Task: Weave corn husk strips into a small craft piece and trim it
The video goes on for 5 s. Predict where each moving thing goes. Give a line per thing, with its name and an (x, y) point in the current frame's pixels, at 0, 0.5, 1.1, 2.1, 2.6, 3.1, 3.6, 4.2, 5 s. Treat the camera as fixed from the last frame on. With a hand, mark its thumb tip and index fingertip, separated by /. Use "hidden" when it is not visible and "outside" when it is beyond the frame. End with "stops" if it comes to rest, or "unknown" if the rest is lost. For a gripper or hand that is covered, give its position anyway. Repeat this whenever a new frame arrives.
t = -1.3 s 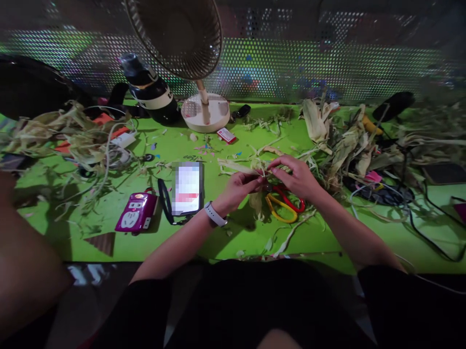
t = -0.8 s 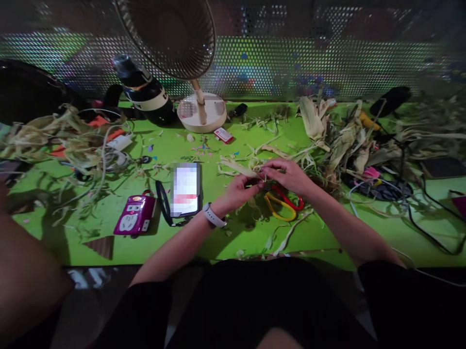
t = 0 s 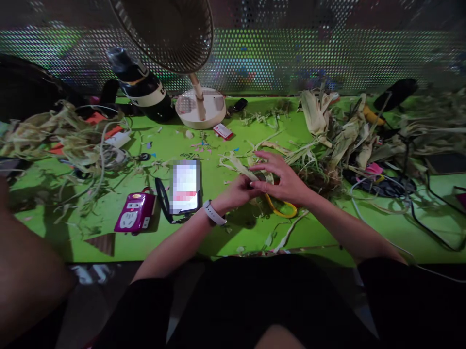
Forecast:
woven corn husk piece: (261, 181) (264, 186) (266, 183) (257, 173) (257, 175) (257, 171) (258, 174) (265, 177) (268, 176)
left hand: (270, 192)/(263, 194) (275, 198)/(268, 197) (274, 194)/(267, 198) (258, 168)/(258, 172) (260, 173)/(256, 182) (255, 167)/(257, 178) (260, 180)/(263, 163) (259, 170)/(261, 171) (265, 177)/(263, 176)
right hand: (255, 182)/(252, 173) (255, 174)/(258, 179) (257, 172)/(255, 169) (264, 175)/(264, 178) (265, 173)/(266, 177) (267, 172)/(268, 175) (260, 168)/(258, 161) (267, 163)/(262, 167) (268, 164)/(263, 166)

